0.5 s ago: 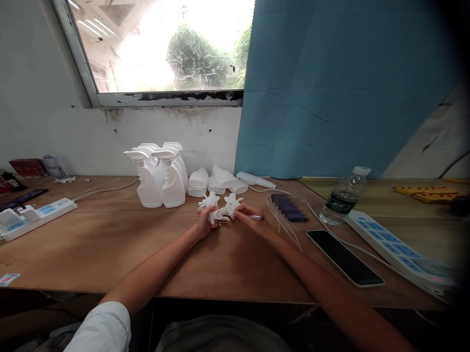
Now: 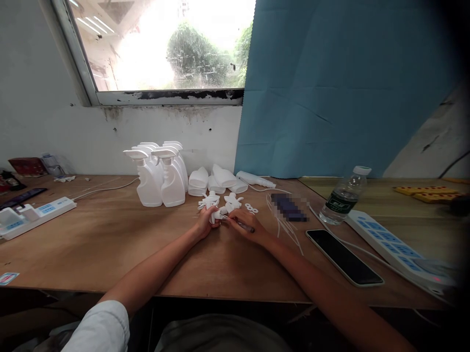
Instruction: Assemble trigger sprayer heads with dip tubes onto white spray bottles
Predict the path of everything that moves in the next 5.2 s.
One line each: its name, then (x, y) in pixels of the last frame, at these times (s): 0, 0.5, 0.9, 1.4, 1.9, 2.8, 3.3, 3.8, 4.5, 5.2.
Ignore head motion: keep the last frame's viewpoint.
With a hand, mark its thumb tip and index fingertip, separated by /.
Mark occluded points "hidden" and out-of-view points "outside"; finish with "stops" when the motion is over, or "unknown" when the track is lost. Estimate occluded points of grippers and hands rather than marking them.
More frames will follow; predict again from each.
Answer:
white trigger sprayer head: (216, 216) (215, 217) (216, 216) (215, 219) (215, 216) (214, 218) (214, 213) (214, 212) (207, 222) (207, 222)
pen-like pick tool: (243, 225) (247, 216) (247, 220) (246, 220) (239, 229) (239, 227) (253, 215) (275, 203) (275, 201) hidden
white trigger sprayer head: (164, 154) (164, 154) (164, 154) (164, 154) (164, 154) (164, 154) (164, 154) (164, 154) (164, 154) (175, 154)
left hand: (220, 209)/(217, 210) (218, 211)/(216, 213) (218, 210)/(217, 212) (219, 212)/(217, 215) (219, 211)/(215, 213) (217, 212)/(218, 213) (217, 204)/(214, 206) (217, 204)/(215, 206) (191, 192)/(186, 184) (186, 196)/(174, 191)
right hand: (230, 220)/(231, 223) (232, 214)/(234, 218) (232, 215)/(234, 220) (231, 216)/(233, 222) (227, 221)/(232, 228) (227, 226)/(221, 218) (240, 210)/(233, 206) (264, 191)/(253, 198) (266, 190)/(256, 202) (266, 192)/(260, 203)

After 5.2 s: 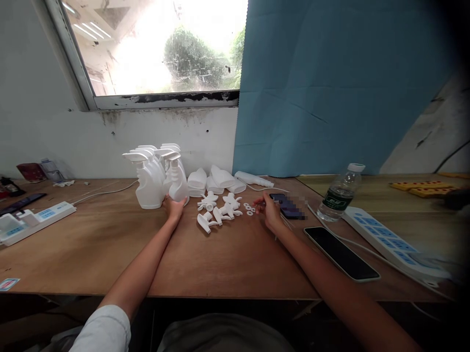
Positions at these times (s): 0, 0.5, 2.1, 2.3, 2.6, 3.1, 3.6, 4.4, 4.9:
white spray bottle body: (177, 184) (213, 195) (198, 190) (203, 190) (207, 184) (211, 180) (215, 177) stops
white trigger sprayer head: (173, 156) (253, 204) (280, 188) (286, 191) (277, 194) (272, 194) (263, 196) (261, 195) (244, 205)
thin translucent dip tube: hidden hidden (249, 172) (273, 163) (259, 168) (254, 172) (251, 186) hidden hidden
left hand: (185, 197)/(173, 192) (197, 200)/(201, 191) (181, 186)/(181, 189) (187, 193)/(192, 195) (201, 183)/(200, 182) unknown
right hand: (264, 191)/(258, 202) (257, 190)/(245, 202) (271, 188)/(276, 183) (279, 187)/(287, 186) (270, 190)/(276, 189) (266, 192)/(271, 191) (259, 191)/(264, 198) (256, 194)/(260, 198) (243, 207)/(243, 202)

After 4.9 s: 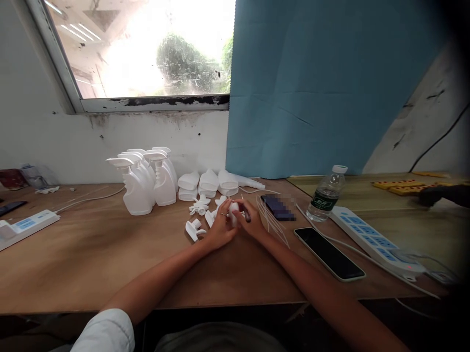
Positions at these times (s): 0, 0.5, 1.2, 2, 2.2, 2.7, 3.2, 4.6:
pen-like pick tool: (245, 213) (244, 222) (243, 225) (260, 208) (264, 206) (264, 202) (243, 214) (247, 221)
white trigger sprayer head: (234, 208) (224, 216) (224, 219) (221, 222) (225, 224) (223, 225) (220, 222) (227, 228)
left hand: (239, 226)/(234, 201) (231, 220)/(226, 212) (230, 214)/(225, 215) (224, 213)/(221, 214) (230, 215)/(227, 215) (226, 211)/(227, 217) (223, 208)/(222, 217) (231, 217)/(229, 221)
right hand: (235, 210)/(234, 205) (234, 214)/(226, 212) (234, 219)/(235, 225) (243, 205)/(256, 213) (251, 200)/(261, 210) (252, 197)/(254, 216) (247, 199)/(237, 215) (244, 217)/(243, 223)

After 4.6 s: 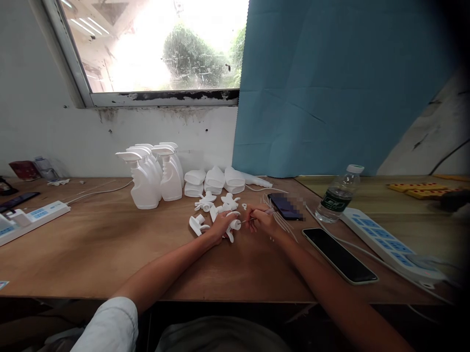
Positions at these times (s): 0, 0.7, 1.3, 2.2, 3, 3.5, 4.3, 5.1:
pen-like pick tool: (255, 219) (253, 224) (255, 213) (270, 202) stops
white trigger sprayer head: (233, 226) (226, 220) (227, 219) (214, 208) (212, 213) stops
white spray bottle body: (172, 181) (172, 181) (172, 181) (172, 181) (172, 181) (174, 178) (174, 180) (185, 184)
white trigger sprayer head: (164, 151) (164, 151) (164, 151) (164, 151) (164, 151) (164, 150) (169, 151) (184, 153)
left hand: (237, 215)/(235, 219) (229, 207)/(230, 216) (230, 207)/(233, 214) (221, 205)/(218, 207) (187, 191)/(173, 179) (182, 193)/(164, 185) (181, 194)/(168, 190) (189, 195)/(175, 188)
right hand: (251, 215)/(250, 221) (235, 218)/(228, 214) (240, 204)/(234, 211) (261, 190)/(254, 203) (259, 192)/(254, 206) (259, 193)/(253, 207) (256, 194)/(252, 207) (255, 192)/(251, 206)

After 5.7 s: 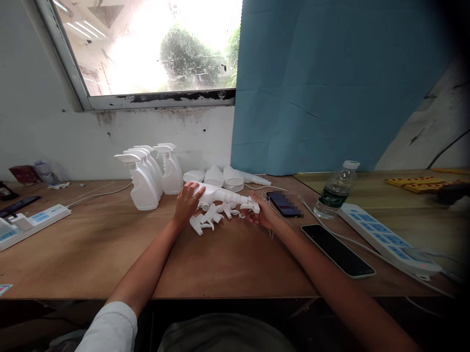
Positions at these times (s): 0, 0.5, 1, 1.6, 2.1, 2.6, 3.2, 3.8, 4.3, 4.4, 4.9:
pen-like pick tool: hidden hidden hidden hidden (280, 196) (278, 195) (267, 200) (263, 200) (255, 205) (256, 207) (292, 191)
white spray bottle body: (213, 195) (210, 189) (207, 193) (197, 185) (202, 176) (213, 170) (225, 174) stops
white trigger sprayer head: (252, 205) (254, 206) (254, 198) (280, 188) (271, 192) (267, 194) (250, 199) (243, 199) (231, 204) (233, 214) (236, 217)
thin translucent dip tube: hidden hidden hidden (255, 162) (253, 161) (251, 163) (234, 167) (282, 169) (269, 202) (268, 190) (285, 194)
left hand: (197, 196)/(204, 189) (197, 193)/(198, 182) (195, 186)/(193, 186) (178, 181)/(183, 187) (197, 184)/(191, 180) (210, 178)/(206, 176) (259, 231)/(257, 241) (242, 224)/(236, 227) (233, 201)/(238, 202) (236, 204)/(239, 205) (241, 207)/(235, 209)
right hand: (250, 192)/(243, 207) (249, 195)/(249, 198) (248, 199)/(248, 196) (275, 188)/(282, 186) (266, 190)/(273, 189) (263, 190)/(269, 190) (250, 197)/(249, 191) (249, 199)/(250, 194) (242, 208)/(244, 207) (242, 208)/(243, 209) (273, 184)/(275, 186)

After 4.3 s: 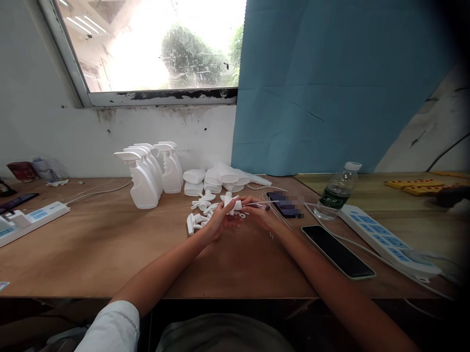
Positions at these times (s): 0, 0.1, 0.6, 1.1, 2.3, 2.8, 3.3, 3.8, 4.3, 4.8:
pen-like pick tool: (256, 205) (257, 207) (294, 192) (275, 197) (262, 219) (260, 225) (257, 217) (255, 225) (264, 202) (269, 198)
white trigger sprayer head: (233, 203) (234, 213) (237, 217) (234, 216) (229, 221) (230, 221) (230, 227) (226, 221) (230, 221) (231, 218)
thin translucent dip tube: (270, 202) (270, 190) (287, 195) (284, 214) hidden hidden hidden hidden hidden hidden
left hand: (234, 200)/(239, 201) (237, 203)/(240, 205) (242, 207)/(236, 209) (232, 205)/(232, 208) (234, 210)/(229, 210) (235, 212)/(230, 211) (237, 219)/(232, 214) (229, 214)/(230, 213) (236, 209)/(235, 213) (238, 211)/(231, 211)
right hand: (244, 208)/(245, 207) (243, 208)/(244, 208) (274, 184)/(277, 186) (270, 196)/(267, 188) (242, 215)/(240, 222) (243, 220)/(241, 224) (244, 218)/(248, 228) (234, 219)/(228, 215) (260, 191)/(245, 207) (255, 192)/(253, 210)

